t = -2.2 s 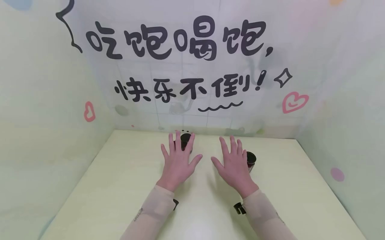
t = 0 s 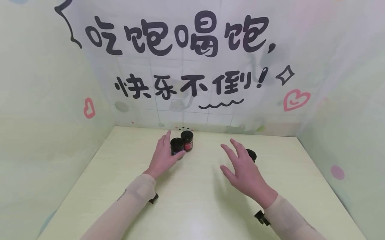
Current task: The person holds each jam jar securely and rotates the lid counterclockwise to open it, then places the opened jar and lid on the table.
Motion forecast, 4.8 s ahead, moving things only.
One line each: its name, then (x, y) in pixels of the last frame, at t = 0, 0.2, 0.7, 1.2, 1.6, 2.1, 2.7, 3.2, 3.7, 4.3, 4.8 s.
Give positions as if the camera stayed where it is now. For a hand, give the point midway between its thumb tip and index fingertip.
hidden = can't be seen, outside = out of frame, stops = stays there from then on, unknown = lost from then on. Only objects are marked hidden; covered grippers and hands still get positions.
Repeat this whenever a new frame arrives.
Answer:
blue-labeled jam jar: (177, 148) (177, 148) (177, 148) (176, 146) (177, 147) (178, 147) (177, 146) (177, 147) (176, 147) (182, 149) (187, 150)
black jar lid with white underside: (177, 142) (177, 142) (177, 142) (176, 141) (177, 141) (178, 142) (178, 142) (180, 141) (179, 142) (186, 143) (193, 145)
left hand: (172, 140) (172, 141) (172, 142) (173, 144) (175, 148) (176, 149) (176, 149) (176, 149) (174, 149) (178, 151) (185, 152)
right hand: (216, 156) (217, 156) (216, 161) (210, 164) (208, 161) (208, 155) (207, 148) (206, 141) (205, 136) (198, 135) (196, 136)

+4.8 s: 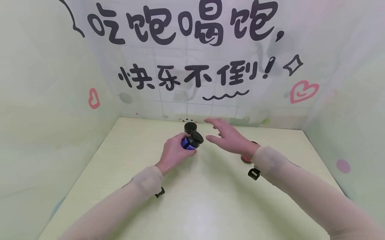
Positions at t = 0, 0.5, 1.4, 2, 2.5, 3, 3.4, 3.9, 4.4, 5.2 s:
blue-labeled jam jar: (191, 142) (196, 143) (200, 146) (200, 147) (199, 147) stops
black jar lid with white underside: (197, 137) (203, 138) (208, 142) stops
left hand: (188, 145) (193, 145) (198, 148) (199, 150) (199, 150) stops
right hand: (200, 128) (197, 128) (199, 136) (198, 138) (198, 138) (198, 140) (196, 138) (198, 142) stops

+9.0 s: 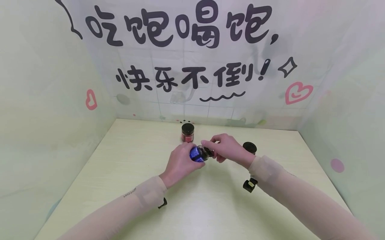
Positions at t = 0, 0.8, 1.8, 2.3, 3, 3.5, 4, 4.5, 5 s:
blue-labeled jam jar: (199, 154) (198, 154) (197, 156) (196, 155) (192, 151) (185, 149) (179, 146) (175, 144) (168, 143)
black jar lid with white underside: (208, 150) (207, 149) (207, 151) (207, 151) (214, 150) (219, 148) (228, 143) (234, 138) (243, 137)
left hand: (195, 156) (195, 156) (195, 158) (193, 158) (188, 154) (182, 151) (176, 149) (173, 147) (166, 145)
right hand: (200, 147) (198, 148) (198, 149) (198, 147) (205, 148) (212, 145) (221, 141) (229, 139) (238, 139)

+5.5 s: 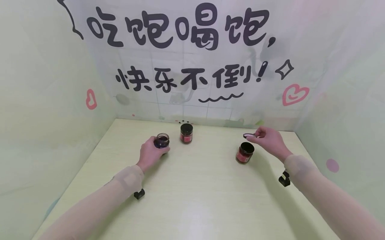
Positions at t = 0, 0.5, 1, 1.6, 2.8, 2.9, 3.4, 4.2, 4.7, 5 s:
blue-labeled jam jar: (162, 141) (157, 140) (152, 140) stops
black jar lid with white underside: (250, 135) (261, 138) (268, 143) (268, 149) stops
left hand: (159, 144) (154, 142) (149, 141) (148, 142) (147, 142) (148, 142) (149, 138) (153, 127) stops
right hand: (246, 138) (256, 143) (264, 148) (264, 154) (261, 156) (261, 156) (262, 154) (264, 142) (261, 137) (258, 135)

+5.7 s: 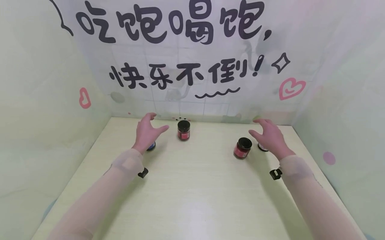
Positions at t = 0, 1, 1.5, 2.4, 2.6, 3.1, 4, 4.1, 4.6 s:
left hand: (157, 120) (168, 121) (173, 124) (175, 126) (176, 126) (178, 128) (182, 132) stops
right hand: (246, 125) (231, 124) (224, 125) (215, 134) (214, 135) (211, 141) (210, 149) (211, 150) (208, 153)

